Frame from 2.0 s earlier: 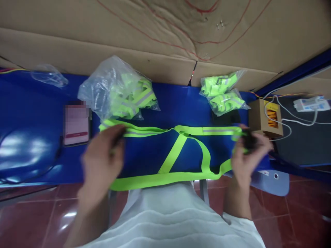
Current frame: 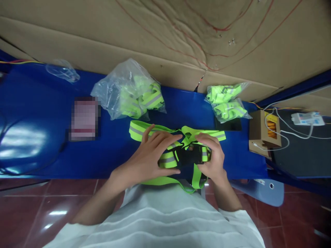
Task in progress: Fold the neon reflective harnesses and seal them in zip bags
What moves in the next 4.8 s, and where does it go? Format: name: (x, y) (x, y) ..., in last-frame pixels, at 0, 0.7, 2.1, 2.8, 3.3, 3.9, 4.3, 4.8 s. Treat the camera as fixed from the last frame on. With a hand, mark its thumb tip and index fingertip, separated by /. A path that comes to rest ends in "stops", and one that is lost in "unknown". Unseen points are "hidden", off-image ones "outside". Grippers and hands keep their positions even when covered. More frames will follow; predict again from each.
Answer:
neon reflective harness with black buckle: (178, 153) (179, 147) (184, 112) (179, 111) (183, 115) (182, 113) (173, 101) (178, 103)
left hand: (179, 172)/(182, 138) (182, 154)/(181, 118) (197, 77)/(197, 59) (188, 80)/(197, 62) (185, 108)/(188, 91) (198, 80)/(198, 54) (178, 52)/(176, 39) (193, 66)/(194, 74)
right hand: (193, 152)/(196, 141) (202, 138)/(201, 125) (235, 36)/(191, 50) (215, 56)/(188, 60) (215, 77)/(209, 51) (205, 52)/(232, 17) (194, 63)/(183, 50) (193, 66)/(208, 76)

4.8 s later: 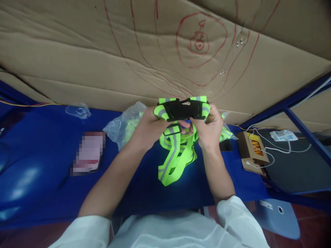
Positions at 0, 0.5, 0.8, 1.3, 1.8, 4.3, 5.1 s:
neon reflective harness with black buckle: (180, 136) (181, 130) (183, 133) (178, 143) (179, 144) (203, 160) hidden
left hand: (189, 118)/(190, 119) (193, 124)/(186, 108) (190, 119)/(187, 109) (190, 131)/(187, 122) (180, 122)/(178, 116) unknown
right hand: (188, 113)/(198, 117) (191, 105)/(183, 98) (194, 111)/(188, 100) (189, 118)/(183, 112) (192, 131)/(183, 120) (212, 176)/(209, 169) unknown

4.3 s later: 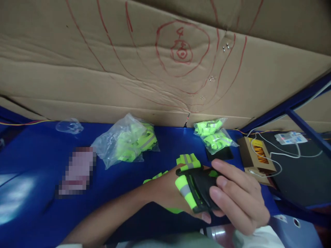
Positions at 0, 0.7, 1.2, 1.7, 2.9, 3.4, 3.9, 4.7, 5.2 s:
neon reflective harness with black buckle: (190, 185) hidden hidden (176, 181) (178, 184) (179, 178) (180, 169) (170, 164) (167, 165)

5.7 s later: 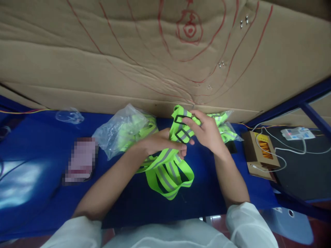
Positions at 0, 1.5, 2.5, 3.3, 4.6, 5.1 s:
neon reflective harness with black buckle: (173, 152) (170, 143) (173, 140) (167, 139) (177, 139) (187, 130)
left hand: (188, 149)/(189, 148) (185, 147)/(187, 149) (176, 161)/(181, 155) (174, 162)/(173, 154) (180, 156)/(176, 152) (187, 140)/(177, 104)
right hand: (184, 119)/(184, 120) (182, 121)/(181, 117) (176, 126)/(181, 118) (165, 143)/(169, 114) (172, 141)/(175, 118) (186, 129)/(194, 113)

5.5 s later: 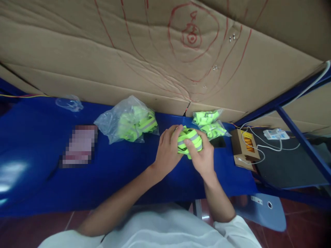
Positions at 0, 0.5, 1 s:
neon reflective harness with black buckle: (189, 141) (177, 163) (152, 182)
left hand: (184, 145)/(182, 127) (165, 169)/(165, 152) (148, 180)/(145, 176)
right hand: (186, 139)/(190, 131) (188, 157)/(188, 151) (152, 176)/(160, 169)

